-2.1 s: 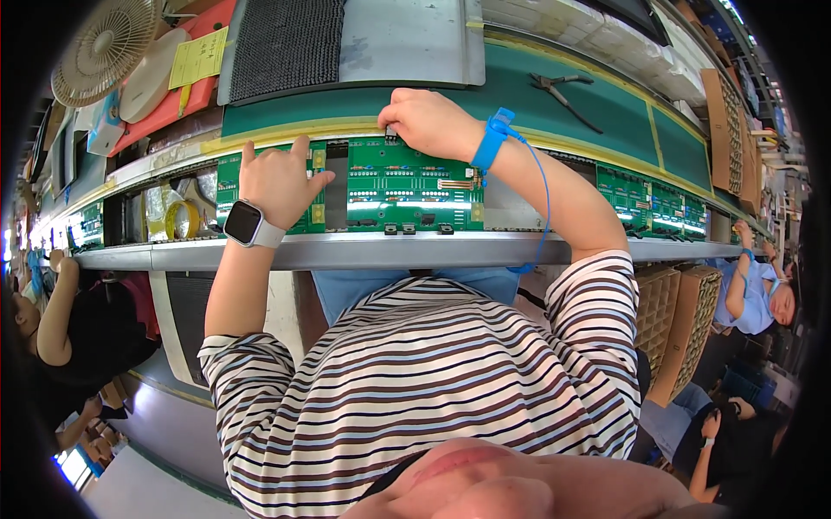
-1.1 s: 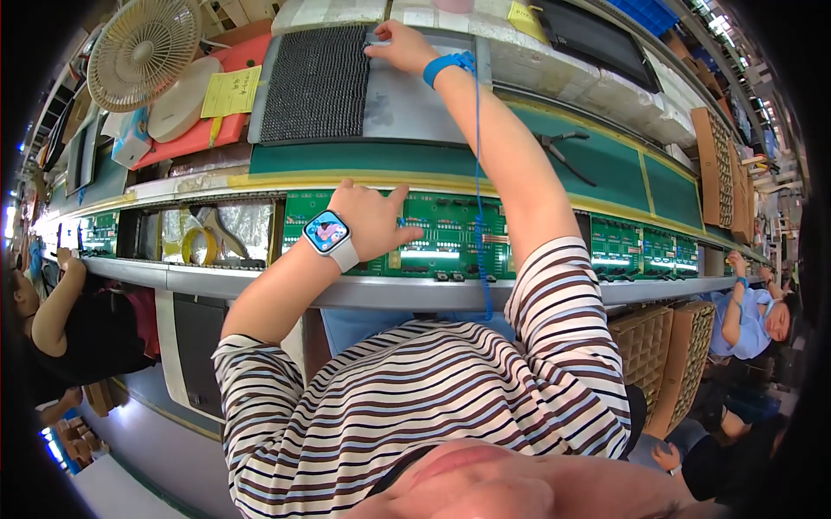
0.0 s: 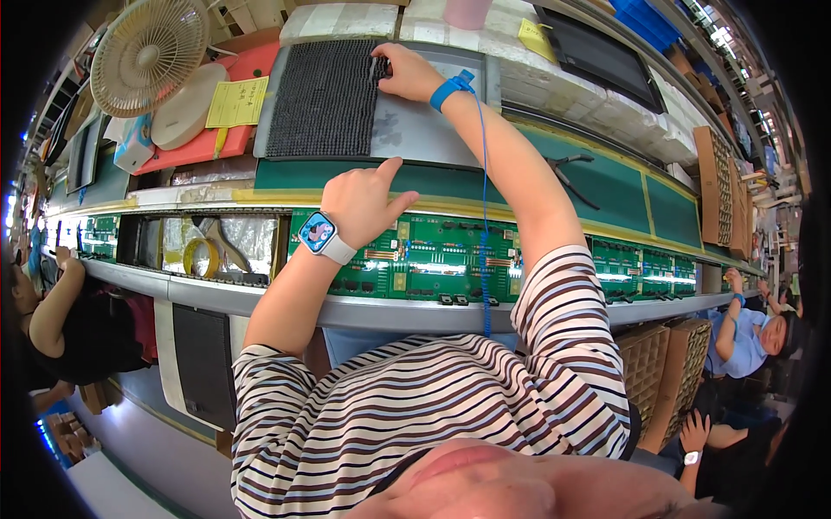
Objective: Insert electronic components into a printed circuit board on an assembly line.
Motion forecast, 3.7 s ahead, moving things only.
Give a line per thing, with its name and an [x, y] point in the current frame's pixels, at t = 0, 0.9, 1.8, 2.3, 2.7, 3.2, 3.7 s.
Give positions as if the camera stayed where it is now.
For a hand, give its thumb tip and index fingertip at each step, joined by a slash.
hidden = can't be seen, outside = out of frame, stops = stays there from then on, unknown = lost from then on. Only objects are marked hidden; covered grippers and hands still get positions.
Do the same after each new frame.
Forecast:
stack of small black components: [380, 69] [389, 148] [390, 183] [397, 191] stops
left hand: [411, 197]/[394, 164] [407, 152]/[404, 141] [410, 192]/[405, 185] [416, 197]/[411, 191] [416, 197]/[412, 190] [414, 196]/[410, 189] [419, 193]/[415, 195]
right hand: [381, 81]/[375, 53] [407, 182]/[419, 125] [441, 199]/[434, 200] [437, 213]/[429, 209] [437, 214]/[428, 208] [437, 214]/[428, 209] [422, 206]/[425, 192]

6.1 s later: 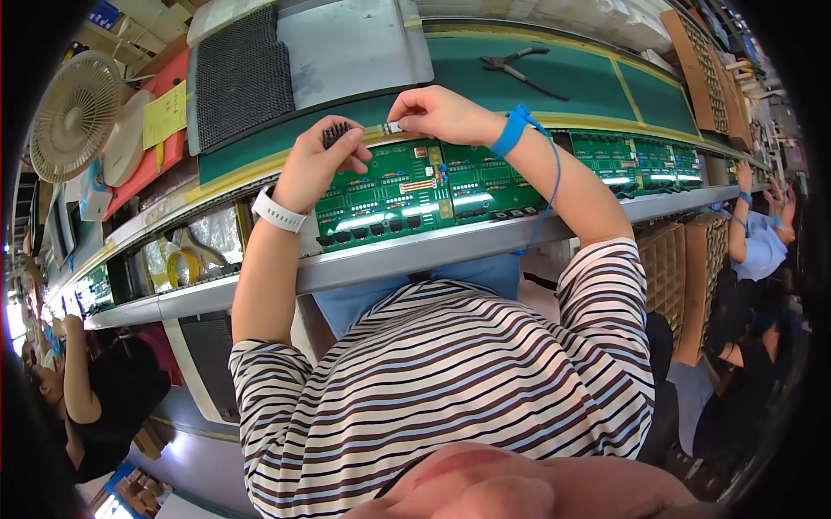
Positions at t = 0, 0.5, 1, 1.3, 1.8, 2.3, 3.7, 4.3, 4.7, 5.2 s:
stack of small black components: [335, 134] [332, 126] [333, 124] [341, 128] [333, 127] [328, 124] [305, 117] [302, 112] [304, 113] [321, 114]
small black three-pin component: hidden hidden hidden hidden [368, 118] [383, 147] hidden hidden hidden hidden
small black three-pin component: hidden hidden hidden hidden hidden hidden [357, 131] [367, 152] hidden hidden
left hand: [360, 132]/[363, 133] [348, 128]/[354, 119] [349, 125]/[353, 118] [356, 128]/[363, 124] [352, 123]/[355, 118] [346, 121]/[349, 113] [327, 113]/[328, 109] [319, 113]/[326, 105] [321, 110]/[326, 101] [333, 114]/[339, 105]
right hand: [397, 123]/[393, 123] [406, 138]/[394, 135] [407, 148]/[396, 144] [364, 145]/[367, 130] [375, 118]/[371, 115] [387, 141]/[378, 141] [361, 124]/[361, 125] [371, 146]/[360, 144] [369, 154]/[359, 149] [338, 115]/[333, 114]

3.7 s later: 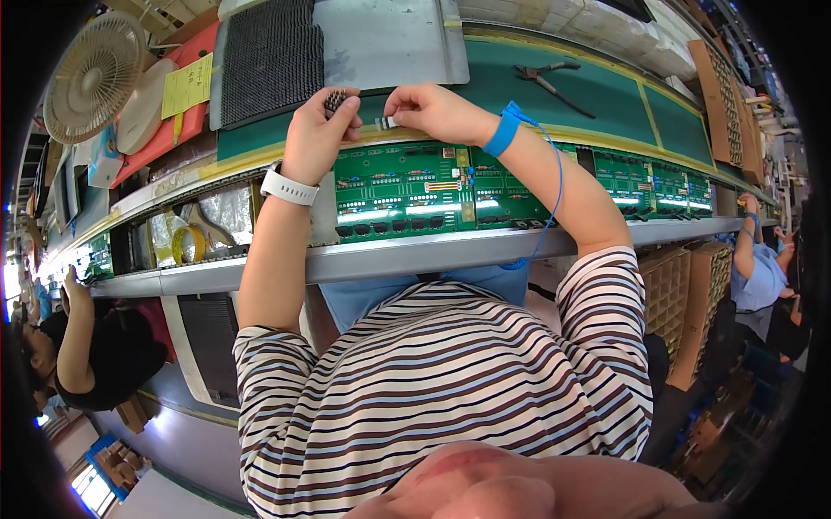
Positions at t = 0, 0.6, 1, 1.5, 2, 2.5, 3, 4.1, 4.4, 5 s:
stack of small black components: [335, 103] [333, 97] [335, 98] [351, 101] [326, 98] [329, 98] [332, 96] [307, 88] [317, 91] [324, 90]
small black three-pin component: [386, 123] [393, 146] hidden hidden hidden hidden hidden hidden hidden hidden
left hand: [359, 101]/[359, 97] [351, 100]/[357, 93] [353, 97]/[358, 89] [365, 103]/[370, 95] [346, 97]/[339, 83] [350, 98]/[343, 82] [351, 92]/[357, 78] [323, 83]/[320, 67] [331, 84]/[332, 70] [337, 86]/[349, 72]
right hand: [391, 117]/[390, 117] [398, 140]/[387, 136] [396, 148]/[386, 141] [369, 104]/[364, 103] [377, 138]/[369, 142] [383, 144]/[368, 142] [346, 108]/[342, 98] [359, 147]/[349, 144] [347, 129]/[342, 117] [343, 89]/[339, 87]

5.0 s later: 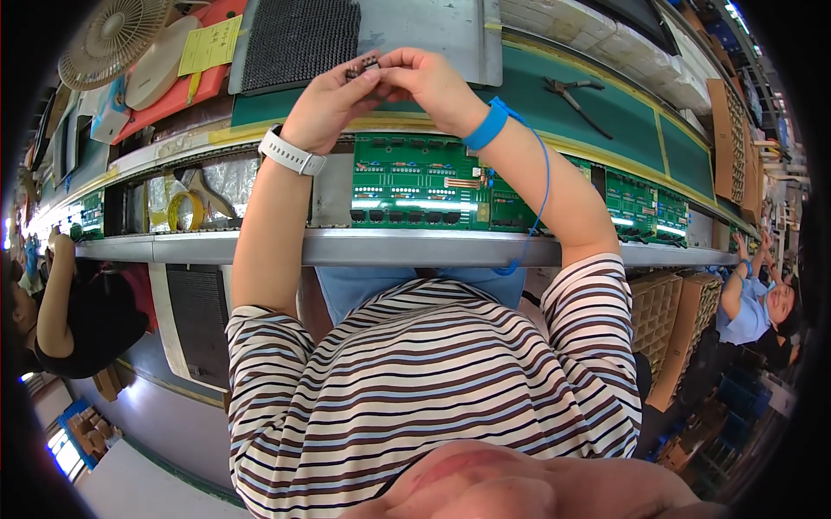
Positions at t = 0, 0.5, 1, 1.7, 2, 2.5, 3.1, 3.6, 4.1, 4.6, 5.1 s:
green printed circuit board: [535, 193] [535, 193] [535, 193] [535, 193] [535, 193] [535, 193] [535, 193] [542, 177] [557, 189] [631, 210] [680, 226]
green printed circuit board: [419, 180] [419, 180] [419, 180] [419, 180] [419, 180] [419, 180] [416, 187] [423, 165] [435, 169] [562, 191] [638, 208]
stack of small black components: [357, 70] [327, 62] [325, 59] [321, 55] [329, 53] hidden hidden hidden hidden hidden hidden
small black three-pin component: [373, 64] [364, 127] [363, 131] hidden hidden hidden hidden hidden hidden hidden hidden
left hand: [373, 67]/[384, 56] [351, 54]/[357, 43] [345, 53]/[355, 40] [341, 50]/[352, 37] [347, 47]/[356, 36] [345, 46]/[353, 36] [343, 48]/[351, 36] [318, 43]/[330, 30] [298, 53]/[312, 40] [337, 61]/[346, 50] [423, 118]/[428, 101]
right hand: [378, 72]/[372, 69] [368, 119]/[358, 119] [366, 122]/[358, 124] [364, 128]/[355, 126] [370, 129]/[359, 124] [367, 139]/[362, 133] [375, 162]/[373, 156] [353, 211]/[353, 203] [343, 245]/[348, 221] [463, 224]/[479, 213] [529, 186]/[537, 172]

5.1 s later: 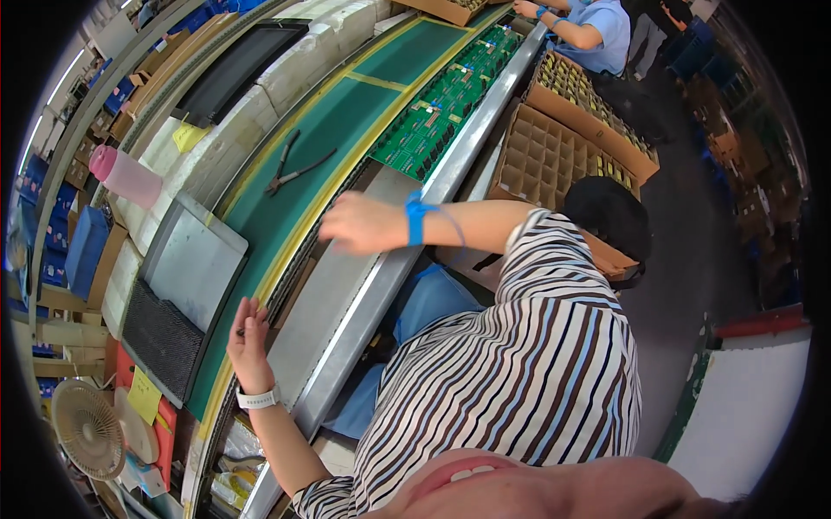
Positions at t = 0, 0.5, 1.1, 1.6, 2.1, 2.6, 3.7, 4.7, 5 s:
small black three-pin component: [241, 333] [248, 326] [253, 307] [255, 312] [257, 311] [259, 313] [264, 319] [284, 280] [275, 252]
left hand: [246, 316]/[243, 299] [254, 316]/[238, 294] [139, 436]/[92, 389] [160, 484]/[89, 436] outside/[115, 506] unknown
right hand: [341, 252]/[332, 238] [263, 329]/[257, 318] [260, 316]/[260, 308] [265, 321]/[263, 311] [266, 320]/[264, 311] [267, 322]/[267, 314] [271, 328]/[269, 318] [290, 287]/[281, 280] [278, 257]/[273, 252]

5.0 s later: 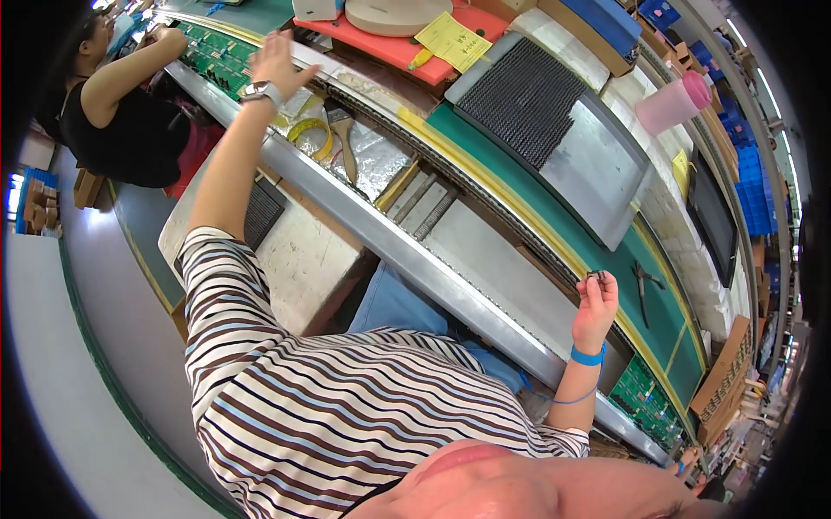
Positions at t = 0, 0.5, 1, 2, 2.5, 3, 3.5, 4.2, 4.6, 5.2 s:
green printed circuit board: [240, 70] [248, 72] [301, 99] [529, 282] stops
small black three-pin component: [596, 276] [592, 274] [565, 289] [581, 246] [561, 259] [562, 264] [562, 267] hidden hidden hidden
left hand: [315, 66]/[285, 29] [264, 88]/[250, 53] [317, 123]/[309, 69] [493, 329]/[543, 296] [556, 234]/[582, 188] [547, 244]/[574, 201] [549, 242]/[570, 197] [546, 227]/[568, 185] [542, 226]/[564, 183] [540, 221]/[560, 177]
right hand: [592, 279]/[595, 273] [589, 277]/[593, 271] [561, 294]/[563, 282] [582, 251]/[577, 241] [567, 254]/[560, 250] [568, 259]/[564, 255] [564, 266]/[563, 261] [565, 138]/[573, 121] [546, 124]/[561, 106] [553, 144]/[556, 117]

